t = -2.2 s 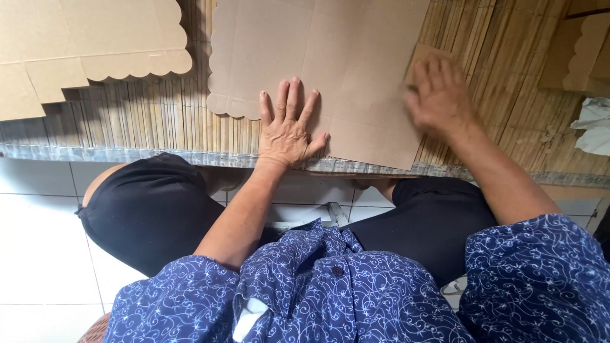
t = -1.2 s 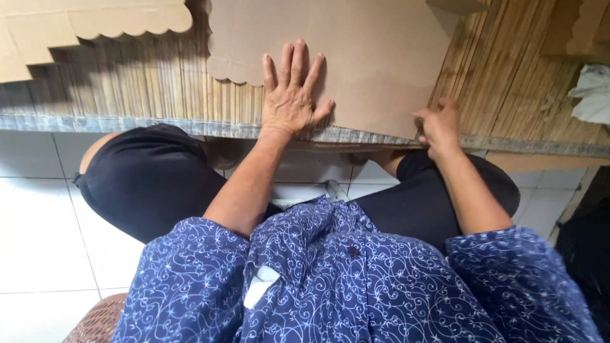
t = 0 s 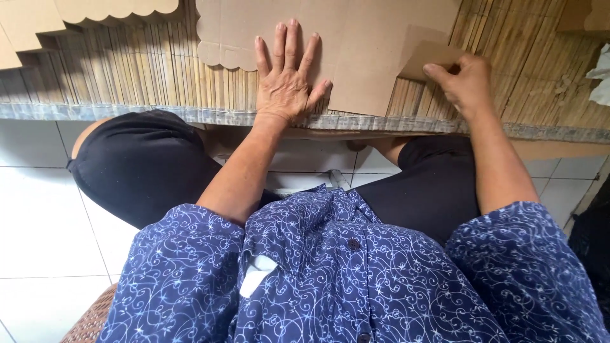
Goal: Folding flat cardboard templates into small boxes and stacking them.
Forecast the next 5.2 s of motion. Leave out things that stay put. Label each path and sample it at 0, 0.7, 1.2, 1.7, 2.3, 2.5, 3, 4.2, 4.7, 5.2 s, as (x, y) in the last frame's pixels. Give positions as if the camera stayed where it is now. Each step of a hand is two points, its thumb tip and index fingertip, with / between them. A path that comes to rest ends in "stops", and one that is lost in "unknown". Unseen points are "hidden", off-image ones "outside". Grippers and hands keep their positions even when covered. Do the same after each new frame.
brown scalloped cardboard box template: (329, 23) (336, 11) (331, 14) (323, 11) outside outside outside (373, 10) outside outside
left hand: (330, 80)/(314, 32) (332, 83)/(314, 31) (332, 85)/(314, 32) (331, 81)/(313, 30) outside outside outside (369, 65)/(351, 62) (383, 2)/outside outside
right hand: (429, 70)/(439, 61) (446, 56)/(455, 29) (420, 89)/(457, 45) (389, 102)/(408, 29) (364, 105)/(395, 34) (352, 107)/(381, 42) (332, 116)/(362, 50) (425, 52)/(428, 41) (413, 46)/(447, 18) (394, 42)/(421, 9)

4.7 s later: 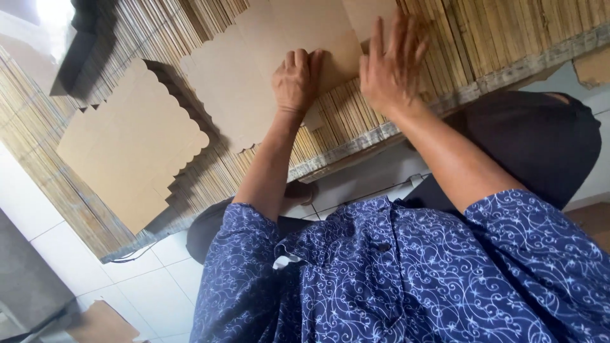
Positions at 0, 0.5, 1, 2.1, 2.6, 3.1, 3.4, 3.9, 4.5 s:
brown scalloped cardboard box template: (300, 50) (308, 37) (312, 33) (306, 54) (310, 51) (314, 49) (316, 46) (307, 47) (356, 41)
left hand: (319, 54)/(304, 60) outside outside (285, 107)/(266, 106) (267, 132)/(268, 133) (279, 122)/(278, 112) (263, 64)/(286, 51) (297, 25)/(303, 34) (340, 23)/outside
right hand: (365, 60)/(378, 18) (346, 71)/(353, 30) (346, 69)/(352, 31) (353, 77)/(367, 94) (371, 86)/(350, 48) (346, 101)/(336, 56) (355, 94)/(334, 59) (337, 51)/(327, 20) (356, 20)/(346, 2)

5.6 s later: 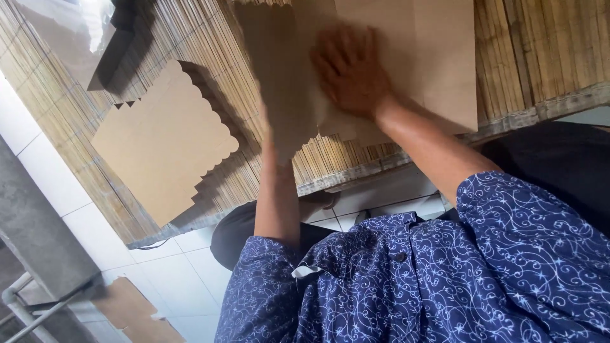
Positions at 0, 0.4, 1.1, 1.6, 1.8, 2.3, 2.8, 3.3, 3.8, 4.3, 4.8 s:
brown scalloped cardboard box template: (367, 62) (382, 60) (374, 71) (375, 76) (376, 79) (401, 57) (408, 56) (404, 50) (357, 56) (346, 61) (352, 74)
left hand: (279, 66)/(299, 56) (327, 53)/(304, 27) (228, 88)/(252, 77) (259, 94)/(237, 66) (251, 95)/(235, 77) (293, 87)/(254, 67) (316, 68)/(279, 51) (302, 68)/(282, 50) (298, 129)/(284, 132) (273, 126)/(265, 108) (288, 139)/(280, 130)
right hand: (320, 80)/(313, 47) (378, 35)/(316, 26) (301, 99)/(294, 65) (302, 103)/(296, 67) (303, 102)/(297, 65) (312, 94)/(308, 54) (311, 95)/(307, 54) (324, 92)/(312, 54) (390, 281)/(350, 254) unknown

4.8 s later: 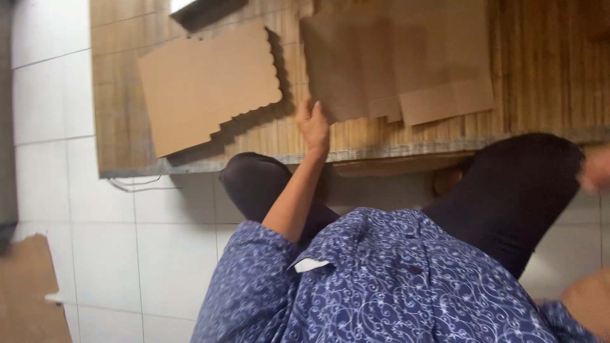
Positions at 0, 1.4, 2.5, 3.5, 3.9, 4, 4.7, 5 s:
brown scalloped cardboard box template: (398, 62) (393, 70) (402, 71) (410, 77) (445, 92) (442, 95) (442, 98) (445, 101)
left hand: (318, 104)/(313, 94) (373, 82)/(361, 66) (356, 52)/(340, 23) (324, 64)/(320, 44) (368, 42)/(370, 28) (349, 61)/(355, 36) (346, 71)/(353, 55) (357, 88)/(357, 66)
right hand: (593, 108)/(568, 110) (429, 81)/(435, 83) (391, 116)/(398, 111) (385, 121)/(392, 126) (404, 107)/(399, 91) (402, 109)/(397, 76) (399, 98)/(397, 66) (397, 101)/(397, 65)

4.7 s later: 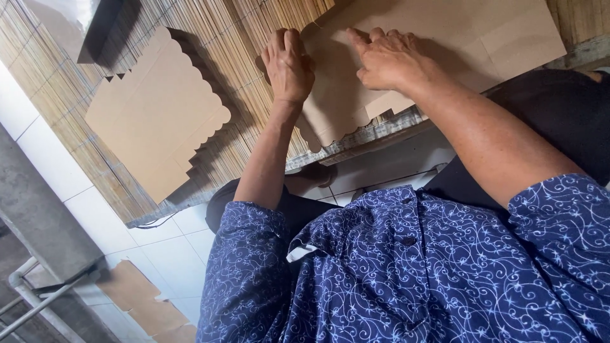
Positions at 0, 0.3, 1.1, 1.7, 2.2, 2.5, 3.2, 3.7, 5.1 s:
brown scalloped cardboard box template: (417, 50) (422, 51) (419, 57) (418, 59) (414, 62) (416, 61) (398, 56) (399, 54) (405, 58)
left hand: (299, 58)/(298, 38) (319, 70)/(308, 48) (269, 79)/(273, 66) (277, 99)/(278, 95) (358, 145)/(345, 114) (343, 127)/(331, 106) (316, 118)/(293, 96) (333, 115)/(315, 92) (322, 93)/(299, 82)
right hand: (365, 68)/(353, 29) (364, 71)/(353, 28) (375, 70)/(350, 35) (377, 71)/(354, 36) (376, 70)/(360, 38) (370, 70)/(368, 56) (366, 89)/(386, 77) (358, 93)/(385, 81) (349, 77)/(371, 51)

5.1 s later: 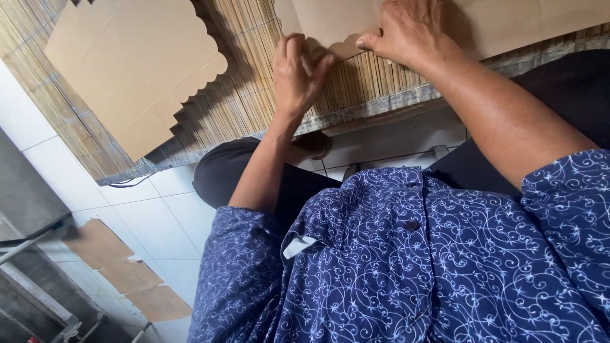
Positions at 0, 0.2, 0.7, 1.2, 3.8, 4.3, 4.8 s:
brown scalloped cardboard box template: (448, 10) (449, 12) (449, 4) outside (322, 54) stops
left hand: (331, 53)/(305, 39) (325, 89)/(309, 51) (307, 60)/(303, 58) (304, 52)/(301, 47) (235, 190)/(235, 192) stops
right hand: (361, 38)/(387, 9) (362, 40)/(388, 28) (358, 43)/(392, 32) (372, 42)/(390, 17) unknown

